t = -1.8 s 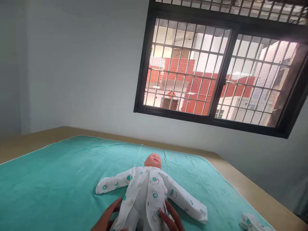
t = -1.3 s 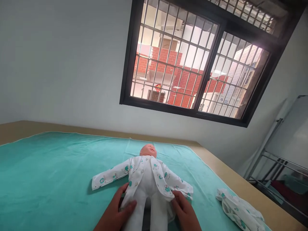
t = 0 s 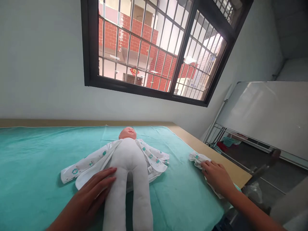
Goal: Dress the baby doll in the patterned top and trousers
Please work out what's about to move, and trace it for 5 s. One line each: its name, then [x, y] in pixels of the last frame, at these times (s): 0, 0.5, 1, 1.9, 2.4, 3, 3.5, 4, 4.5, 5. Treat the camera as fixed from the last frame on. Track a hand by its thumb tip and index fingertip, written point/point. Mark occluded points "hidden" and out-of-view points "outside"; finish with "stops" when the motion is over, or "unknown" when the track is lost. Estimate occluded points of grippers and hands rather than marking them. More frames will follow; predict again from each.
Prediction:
white patterned baby trousers: [209, 171] [197, 152] [149, 211] [135, 208] outside hidden hidden hidden hidden hidden
right hand: [205, 172]/[202, 169] [204, 131]/[203, 131] [181, 135]/[180, 134] [153, 175]/[149, 165] [143, 216]/[129, 218] outside/[198, 221] unknown

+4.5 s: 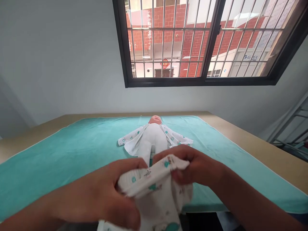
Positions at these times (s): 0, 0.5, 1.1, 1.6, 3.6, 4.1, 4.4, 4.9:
white patterned baby trousers: [153, 196] [153, 193] [157, 194] [145, 193] [150, 199] [154, 200] [157, 205] [159, 201]
left hand: [144, 209]/[147, 191] [155, 201]/[163, 188] [152, 194]/[157, 185] [156, 177]/[160, 173] [157, 200]/[157, 185] [151, 196]/[151, 188] [153, 200]/[161, 191] [170, 204]/[164, 186]
right hand: [168, 193]/[163, 193] [160, 177]/[153, 180] [165, 183]/[151, 188] [152, 198]/[145, 185] [158, 219]/[153, 191] [158, 196]/[159, 190] [169, 200]/[170, 200] [173, 207]/[169, 197]

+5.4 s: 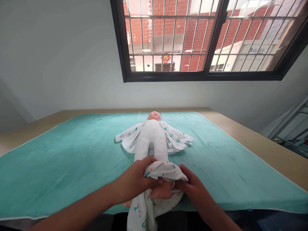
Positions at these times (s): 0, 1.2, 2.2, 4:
white patterned baby trousers: [155, 189] [153, 173] [146, 165] [129, 166]
left hand: [163, 182]/[163, 172] [155, 145]/[156, 149] [140, 142]/[145, 142] unknown
right hand: [173, 181]/[173, 179] [156, 154]/[156, 153] [145, 144]/[138, 145] [127, 160]/[125, 157]

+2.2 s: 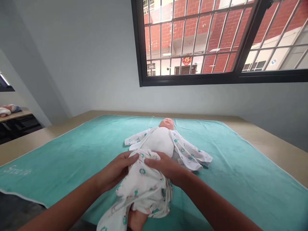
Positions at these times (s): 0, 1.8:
white patterned baby trousers: [143, 186] [127, 180]
right hand: [145, 160]/[139, 158] [125, 173]/[125, 168]

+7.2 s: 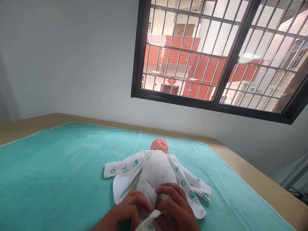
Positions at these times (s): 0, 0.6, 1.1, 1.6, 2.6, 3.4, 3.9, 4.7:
white patterned baby trousers: [149, 223] [152, 212] [152, 205] [153, 213] [155, 193] [157, 188] stops
left hand: outside [140, 192]/[135, 199] [147, 168]/[143, 173] [147, 174]/[143, 176] [145, 159]/[142, 163] [145, 165]/[140, 171] stops
right hand: [162, 212]/[158, 212] [171, 187]/[166, 191] [166, 174]/[168, 177] [176, 199]/[177, 193] [173, 165]/[177, 177] [176, 183]/[176, 179] [178, 174]/[176, 180] [176, 182]/[180, 183]

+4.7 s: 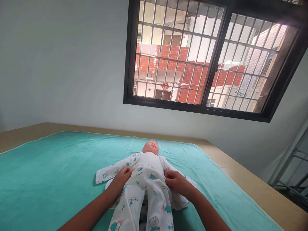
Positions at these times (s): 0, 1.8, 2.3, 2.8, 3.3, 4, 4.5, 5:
white patterned baby trousers: [145, 191] [146, 197] [149, 201] [152, 200] [151, 203] [153, 205] [154, 206] [153, 190]
left hand: [135, 168]/[130, 175] [134, 166]/[131, 170] [135, 167]/[133, 169] [140, 180]/[137, 170] unknown
right hand: [165, 182]/[168, 183] [158, 181]/[156, 170] [160, 182]/[158, 170] [162, 181]/[158, 174] [163, 189]/[157, 172] [170, 180]/[169, 178] [168, 178]/[169, 178] [163, 158]/[166, 161]

